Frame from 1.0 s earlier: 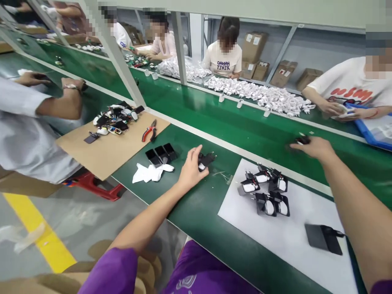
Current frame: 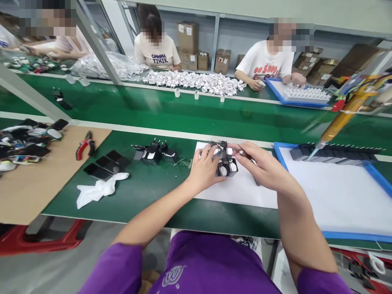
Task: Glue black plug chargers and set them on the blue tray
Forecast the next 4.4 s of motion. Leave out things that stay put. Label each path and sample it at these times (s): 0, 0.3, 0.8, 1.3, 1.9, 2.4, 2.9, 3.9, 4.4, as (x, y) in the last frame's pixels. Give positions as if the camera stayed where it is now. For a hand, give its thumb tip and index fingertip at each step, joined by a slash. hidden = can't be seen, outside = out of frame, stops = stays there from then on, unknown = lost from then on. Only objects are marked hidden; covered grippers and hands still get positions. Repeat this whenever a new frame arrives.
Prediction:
black tweezers: (246, 155) (262, 181) (249, 191) (240, 195) (239, 196) (263, 195) (220, 194) (236, 189) (234, 191)
black plug charger: (223, 169) (221, 170) (221, 193) (222, 196) (224, 198) (226, 198) (218, 196) (226, 195) (226, 194)
left hand: (225, 178)/(222, 158) (225, 178)/(218, 159) (227, 201)/(219, 183) (229, 203)/(223, 185) (229, 205)/(223, 186) (232, 208)/(224, 185) (224, 205)/(216, 176) (226, 205)/(219, 179) (228, 205)/(222, 184)
right hand: (237, 155)/(227, 149) (259, 177)/(252, 179) (242, 191)/(238, 189) (234, 195)/(228, 188) (231, 193)/(224, 191) (253, 193)/(245, 190) (221, 193)/(216, 185) (228, 191)/(224, 187) (228, 191)/(224, 186)

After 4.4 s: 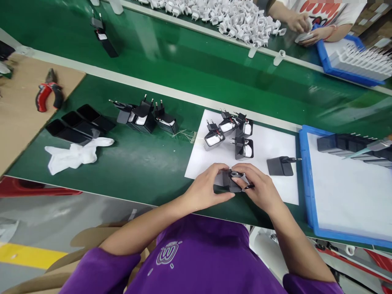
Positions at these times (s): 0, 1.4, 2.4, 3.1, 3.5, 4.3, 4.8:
black tweezers: (244, 180) (291, 173) (284, 188) (258, 177) (256, 176) (229, 170) (255, 172)
black plug charger: (230, 180) (275, 162) stops
black plug charger: (245, 149) (245, 149) (236, 170) (236, 171) (236, 171) (234, 170) (237, 172)
black plug charger: (281, 167) (289, 163) (289, 167) stops
left hand: (232, 194)/(230, 169) (275, 170)/(291, 147) (237, 178)/(242, 150) (234, 182)/(239, 151) (236, 182)/(239, 152) (230, 187)/(235, 144) (238, 184)/(234, 159)
right hand: (236, 180)/(231, 173) (281, 170)/(283, 162) (277, 180)/(270, 188) (250, 172)/(243, 173) (246, 173)/(238, 176) (228, 175)/(226, 162) (239, 171)/(236, 163)

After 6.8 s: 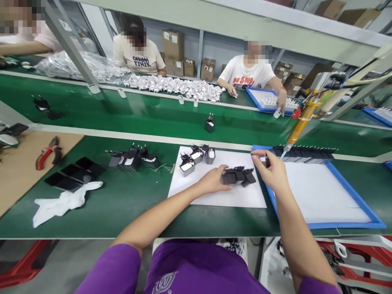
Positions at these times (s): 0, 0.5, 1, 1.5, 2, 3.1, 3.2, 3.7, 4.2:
black tweezers: (267, 161) (248, 169) (229, 178) (212, 186) hidden (229, 192) (225, 192) (223, 196) (222, 194)
black plug charger: (210, 155) (210, 155) (210, 155) (210, 155) (211, 156) (200, 194) (201, 195) (205, 197) (205, 198)
black plug charger: (210, 124) (214, 126) (213, 131) (200, 186) (156, 179) (148, 175) stops
left hand: (232, 190)/(229, 168) (169, 201)/(172, 187) (176, 195)/(179, 185) (202, 196)/(201, 178) (163, 188)/(158, 175) (206, 207)/(194, 177) (207, 206)/(197, 179) (210, 207)/(202, 184) (210, 208)/(202, 187)
right hand: (252, 155)/(250, 153) (212, 125)/(217, 126) (215, 131)/(220, 132) (198, 192)/(203, 173) (214, 160)/(215, 148) (226, 185)/(220, 191) (222, 189)/(216, 193) (217, 193)/(213, 197) (214, 189)/(213, 198)

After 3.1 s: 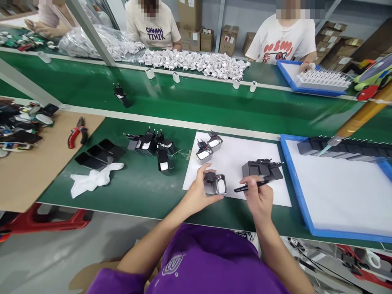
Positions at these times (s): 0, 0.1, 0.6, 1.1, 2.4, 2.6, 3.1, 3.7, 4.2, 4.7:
black tweezers: (250, 186) (246, 186) (244, 190) (242, 188) (267, 196) (271, 182) (235, 179) (241, 179) (240, 179) (237, 179)
black plug charger: (216, 184) (217, 185) (221, 188) (222, 188) (223, 188) (226, 181) (222, 181) (227, 183) stops
left hand: (222, 198)/(210, 165) (223, 197)/(213, 168) (226, 197)/(218, 173) (226, 198)/(219, 176) (226, 198)/(222, 176) (228, 196)/(226, 168) (229, 194)/(219, 159) (228, 196)/(222, 162) (229, 197)/(223, 162) (228, 195)/(223, 171)
right hand: (247, 179)/(239, 184) (242, 182)/(235, 186) (237, 186)/(232, 190) (233, 181)/(230, 190) (254, 184)/(245, 189) (261, 178)/(252, 183) (223, 177)/(222, 170) (226, 181)/(224, 176) stops

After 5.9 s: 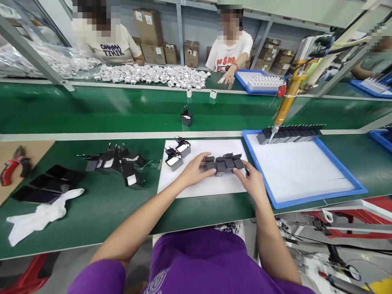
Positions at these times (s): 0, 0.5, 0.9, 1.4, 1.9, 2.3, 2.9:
black tweezers: (246, 171) (246, 171) (245, 172) (245, 172) (253, 174) (251, 177) (242, 173)
black plug charger: (186, 118) (186, 118) (186, 118) (186, 118) (216, 116) (218, 114) (152, 183)
left hand: (215, 171)/(212, 155) (214, 165)/(215, 159) (214, 163)/(213, 153) (218, 176)/(213, 150) (222, 126)/(212, 108) (222, 118)/(217, 103) (161, 187)/(153, 161)
right hand: (235, 168)/(238, 161) (237, 166)/(238, 161) (236, 168)/(239, 160) (234, 169)/(239, 159) (244, 170)/(245, 163) (241, 175)/(243, 166) (232, 170)/(243, 156)

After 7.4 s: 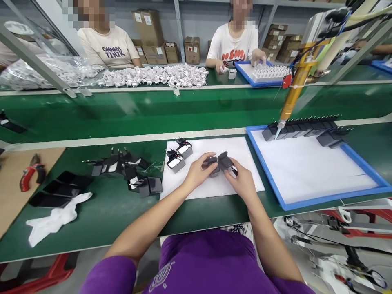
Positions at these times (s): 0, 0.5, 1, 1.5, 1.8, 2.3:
black tweezers: (233, 171) (239, 172) (241, 171) (244, 172) (247, 173) (251, 174)
black plug charger: (225, 163) (231, 161) (235, 161) (322, 139) (319, 141) (303, 139)
left hand: (217, 163)/(217, 157) (216, 162)/(218, 159) (223, 170)/(214, 152) (220, 170)/(212, 153) (215, 161)/(215, 159) (214, 156)/(214, 163)
right hand: (227, 171)/(227, 158) (232, 170)/(233, 159) (236, 170)/(238, 160) (322, 140)/(330, 137) (321, 142)/(334, 138) (251, 162)/(247, 175)

